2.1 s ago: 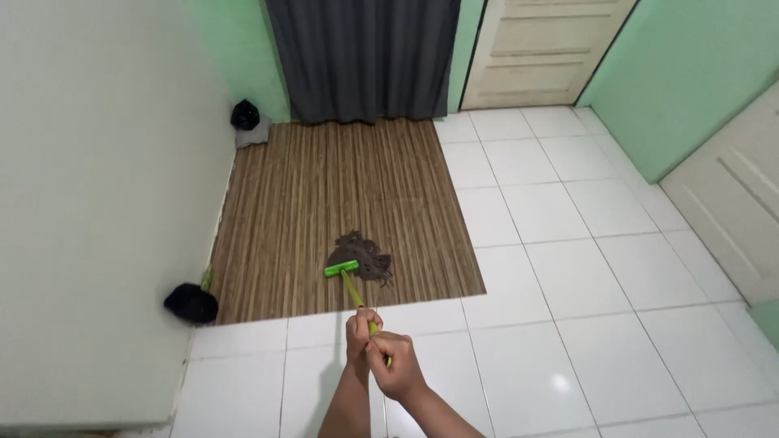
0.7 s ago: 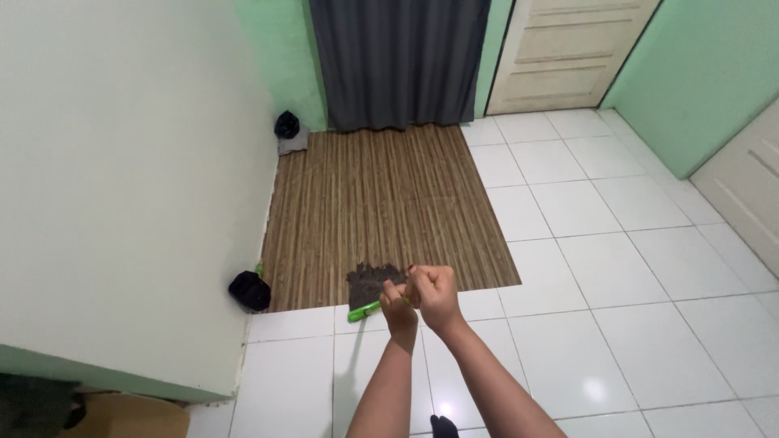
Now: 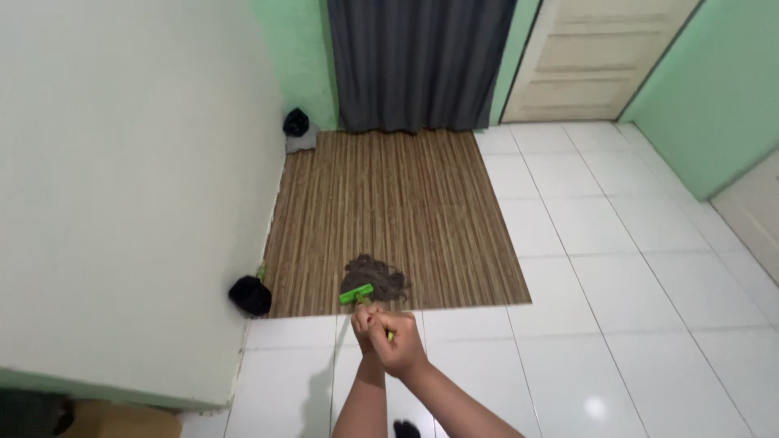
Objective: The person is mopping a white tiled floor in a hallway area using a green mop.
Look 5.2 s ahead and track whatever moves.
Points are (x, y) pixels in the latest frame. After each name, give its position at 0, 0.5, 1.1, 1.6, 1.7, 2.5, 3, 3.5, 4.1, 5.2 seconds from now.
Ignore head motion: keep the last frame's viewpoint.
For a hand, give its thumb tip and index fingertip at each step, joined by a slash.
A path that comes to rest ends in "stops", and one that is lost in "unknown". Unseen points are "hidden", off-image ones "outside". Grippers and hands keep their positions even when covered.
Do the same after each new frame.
green mop with gray string head: (359, 293) (336, 229) (315, 232) (289, 292) (283, 301) (269, 258) (261, 213) (259, 215) (260, 282) (271, 285)
left hand: (376, 306)/(379, 314) (346, 253)/(358, 265) (346, 254)/(353, 261) (328, 272)/(347, 293) (325, 276)/(345, 300) (303, 275)/(303, 274) (287, 241)/(293, 250) (305, 245)/(303, 251) (309, 279)/(307, 280) (308, 287)/(314, 291)
right hand: (373, 319)/(378, 340) (348, 258)/(356, 269) (346, 260)/(351, 275) (333, 275)/(340, 297) (330, 279)/(340, 301) (270, 288)/(285, 299) (261, 241)/(271, 251) (280, 234)/(292, 246) (270, 277)/(286, 288) (280, 282)/(279, 293)

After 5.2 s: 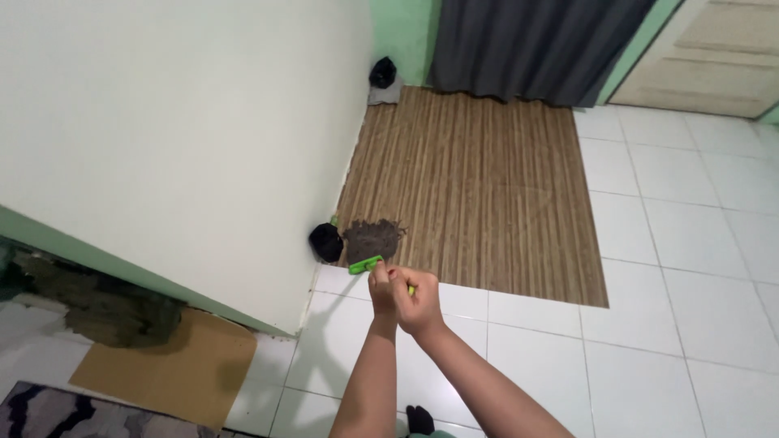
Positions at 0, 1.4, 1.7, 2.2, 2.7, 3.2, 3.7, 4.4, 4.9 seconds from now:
green mop with gray string head: (366, 263) (352, 344) (348, 417) (346, 371) (346, 336) (359, 403) outside (330, 413) (323, 387)
left hand: (392, 264)/(397, 269) (397, 319)/(395, 323) (402, 342)/(402, 349) (400, 360)/(389, 353) (381, 342)/(403, 367) (402, 366)/(411, 378) outside (366, 426)/outside (376, 387)/(374, 380)
right hand: (395, 274)/(390, 284) (400, 369)/(409, 400) (407, 394)/outside (400, 417)/outside (409, 401)/(418, 421) (426, 427)/outside outside outside outside

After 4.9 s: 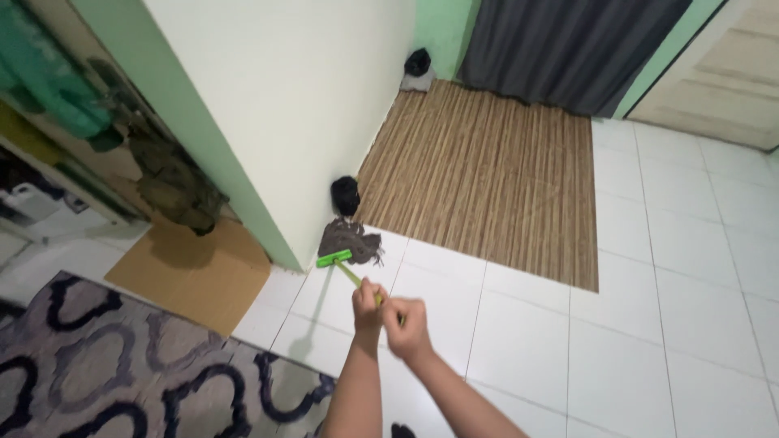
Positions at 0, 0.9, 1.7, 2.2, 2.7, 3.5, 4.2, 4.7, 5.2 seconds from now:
green mop with gray string head: (336, 258) outside (279, 320) (298, 348) outside (311, 423) (322, 401) outside outside
left hand: (378, 280)/(376, 281) (309, 349)/(334, 348) (327, 310)/(321, 316) (348, 310)/(351, 324) (325, 363)/(359, 376) (328, 346)/(325, 347) (351, 359)/(367, 365) (371, 396)/(397, 410) (369, 373)/(385, 387)
right hand: (386, 307)/(390, 323) (299, 396)/(308, 433) (310, 341)/(323, 360) (350, 346)/(363, 371) (344, 388)/(360, 422) (333, 426)/(349, 434) (386, 403)/(404, 418) outside outside

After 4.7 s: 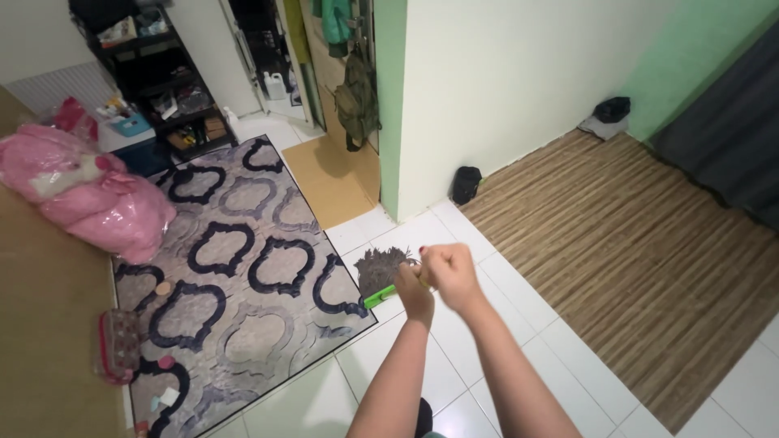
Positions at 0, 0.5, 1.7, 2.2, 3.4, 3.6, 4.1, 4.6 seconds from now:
green mop with gray string head: (381, 293) (386, 277) (393, 275) (402, 340) (405, 301) (399, 334) (383, 429) (389, 386)
left hand: (410, 261)/(421, 285) (419, 246)/(422, 269) (410, 255)/(419, 262) (433, 289)/(432, 294) (412, 310)/(422, 328) (402, 325)/(409, 339) (428, 374)/(428, 367) (401, 358)/(412, 373)
right hand: (431, 252)/(438, 279) (426, 238)/(432, 261) (432, 252)/(443, 273) (433, 300)/(451, 331) (426, 340)/(429, 356) (409, 363)/(416, 386) (400, 422)/outside (404, 419)/outside

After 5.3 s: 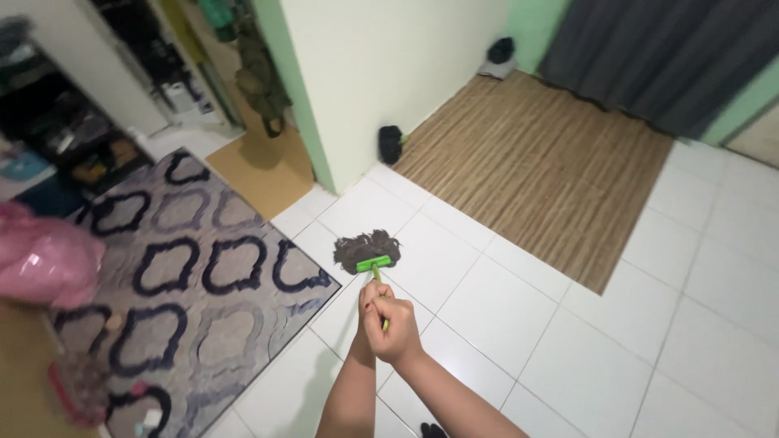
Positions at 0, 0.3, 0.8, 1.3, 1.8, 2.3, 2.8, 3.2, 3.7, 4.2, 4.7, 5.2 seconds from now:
green mop with gray string head: (374, 263) (372, 261) (356, 309) (424, 389) (446, 326) (462, 298) (422, 353) (387, 422) (434, 417) (489, 343) (515, 312) (492, 436)
left hand: (377, 282)/(383, 297) (384, 295)/(388, 308) (364, 315)/(370, 325) (372, 327)/(384, 328) (409, 336)/(426, 348) (455, 314)/(456, 340) (432, 340)/(436, 349) (429, 372)/(435, 374) (424, 374)/(430, 402) (472, 362)/(473, 363) (500, 332)/(497, 359) (471, 408)/(469, 425)
right hand: (370, 306)/(374, 322) (361, 320)/(366, 338) (327, 344)/(332, 366) (351, 366)/(353, 406) (403, 369)/(404, 376) (456, 354)/(453, 372) (433, 389)/(420, 410) outside outside (467, 385)/(460, 403) (508, 379)/(500, 399) outside

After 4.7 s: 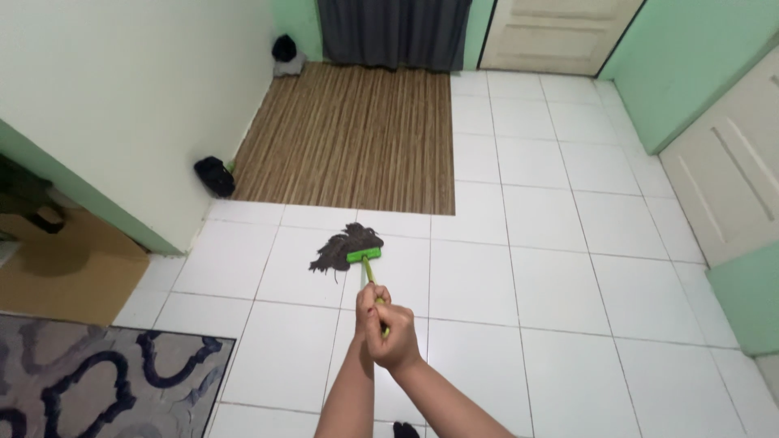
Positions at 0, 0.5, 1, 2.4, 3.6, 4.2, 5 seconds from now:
green mop with gray string head: (364, 255) (384, 365) outside (456, 306) outside outside (482, 322)
left hand: (371, 280)/(381, 304) (373, 357)/(379, 372) (365, 411)/(374, 433) (417, 294)/(425, 306) (459, 377)/(471, 398) (461, 378)/(480, 393) (474, 323)/(483, 339)
right hand: (373, 311)/(377, 331) (367, 408)/(374, 437) outside (474, 384)/(482, 400) (518, 403)/outside outside (538, 372)/(528, 387)

